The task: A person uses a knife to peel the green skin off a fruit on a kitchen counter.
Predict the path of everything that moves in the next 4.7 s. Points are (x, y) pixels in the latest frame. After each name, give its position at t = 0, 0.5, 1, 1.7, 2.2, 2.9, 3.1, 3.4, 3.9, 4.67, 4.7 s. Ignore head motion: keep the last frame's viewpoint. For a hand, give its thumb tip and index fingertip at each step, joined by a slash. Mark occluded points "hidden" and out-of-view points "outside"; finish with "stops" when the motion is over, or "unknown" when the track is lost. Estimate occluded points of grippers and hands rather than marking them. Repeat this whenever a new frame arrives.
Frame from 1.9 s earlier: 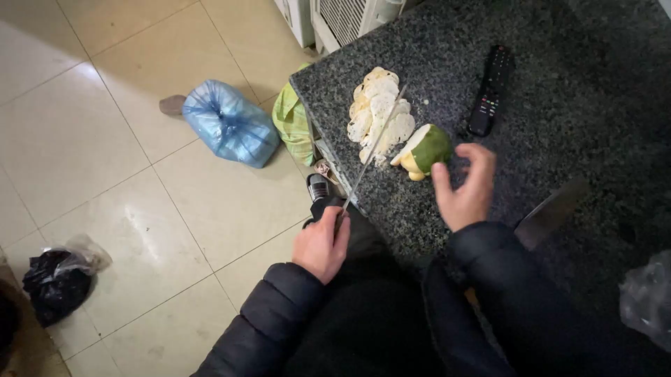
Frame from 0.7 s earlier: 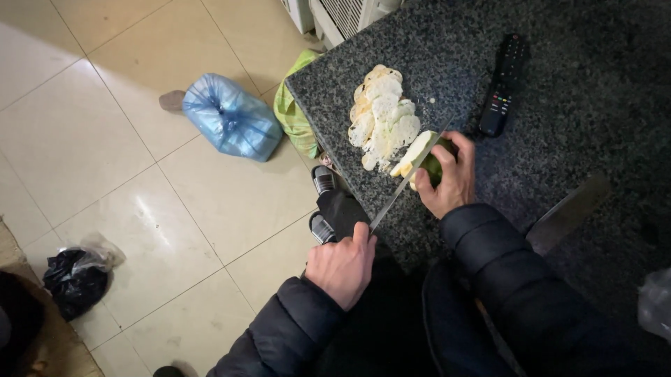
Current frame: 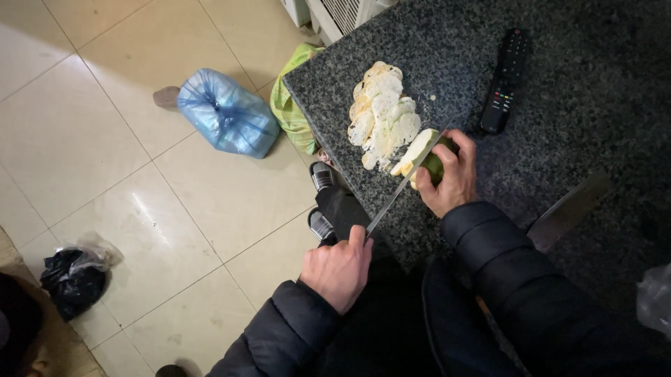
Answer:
long kitchen knife: (397, 193) (397, 193) (397, 193) (397, 192) (399, 186) (397, 184) (398, 185) (401, 178) (401, 177) stops
left hand: (371, 244)/(355, 247) (369, 246)/(353, 249) (368, 246)/(352, 248) (369, 244)/(356, 247) (375, 236)/(361, 237) (370, 234)/(358, 237) (372, 234)/(359, 236) (376, 226)/(364, 228) (375, 225)/(363, 227) (371, 225)/(361, 226) (375, 220)/(365, 222)

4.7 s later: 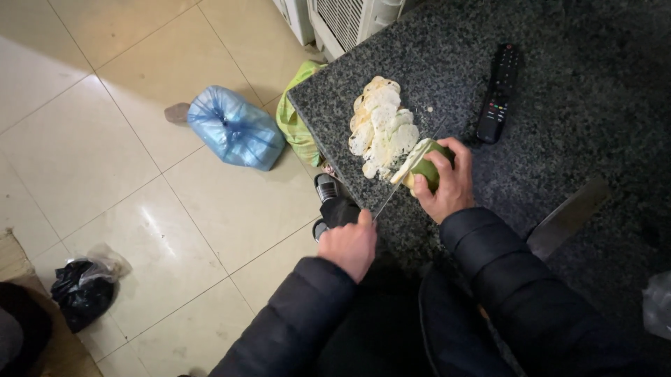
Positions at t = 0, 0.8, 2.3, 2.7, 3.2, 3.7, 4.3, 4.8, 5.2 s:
long kitchen knife: (401, 182) (384, 199) (369, 212) (367, 209) (371, 197) (394, 194) stops
left hand: (376, 228)/(366, 230) (357, 246)/(347, 248) (339, 259)/(326, 258) (334, 258)/(323, 258) (349, 246)/(336, 245) (369, 244)/(355, 242) (367, 243)/(352, 245) stops

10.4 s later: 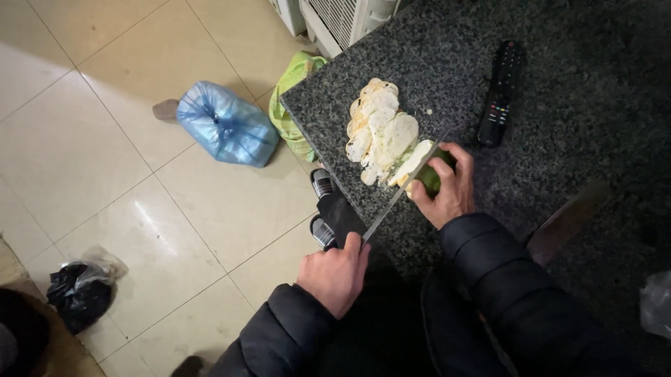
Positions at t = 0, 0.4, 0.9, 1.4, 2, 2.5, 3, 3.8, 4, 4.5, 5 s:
long kitchen knife: (394, 199) (394, 201) (399, 195) (397, 197) (399, 192) (403, 183) (406, 179) (392, 190) (396, 186) (391, 190) (386, 195)
left hand: (370, 250)/(351, 256) (370, 254)/(351, 260) (373, 245)/(355, 251) (371, 250)/(354, 253) (372, 243)/(357, 245) (378, 235)/(364, 235) (378, 232)/(367, 228) (364, 241)/(354, 239) (367, 235)/(358, 233) (362, 242)/(353, 240) (357, 246)/(347, 246)

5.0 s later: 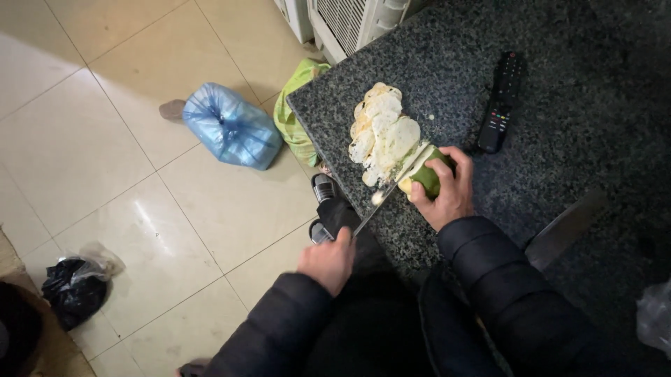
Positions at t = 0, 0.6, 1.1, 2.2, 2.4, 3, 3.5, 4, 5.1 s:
long kitchen knife: (386, 198) (374, 211) (381, 202) (369, 188) (380, 176) (404, 155) (376, 185) (374, 202) (405, 199)
green-skinned fruit: (426, 173) (425, 174) (439, 169) (443, 170) (444, 171) (445, 170) (443, 175) (447, 214) (427, 184)
left hand: (356, 247)/(345, 247) (341, 265)/(328, 265) (349, 252)/(334, 252) (350, 237)/(336, 234) (369, 231)/(355, 224) (387, 212)/(372, 206) (363, 230)/(352, 226) (343, 252)/(330, 247) (377, 249)/(362, 248)
right hand: (417, 180)/(427, 165) (417, 182)/(432, 166) (433, 174)/(448, 162) (437, 173)/(458, 158) (441, 172)/(458, 158) (442, 172)/(459, 158) (436, 178)/(458, 163) (441, 219)/(463, 202) (417, 189)/(428, 178)

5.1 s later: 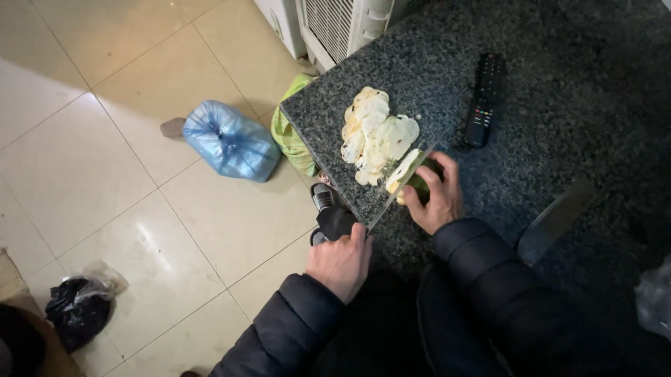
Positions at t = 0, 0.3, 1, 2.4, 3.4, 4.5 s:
long kitchen knife: (396, 194) (393, 197) (387, 202) (393, 191) (376, 204) (390, 199)
left hand: (372, 243)/(358, 243) (368, 248)/(355, 249) (363, 252)/(345, 258) (369, 240)/(355, 242) (351, 254)/(340, 257) (363, 249)/(346, 252)

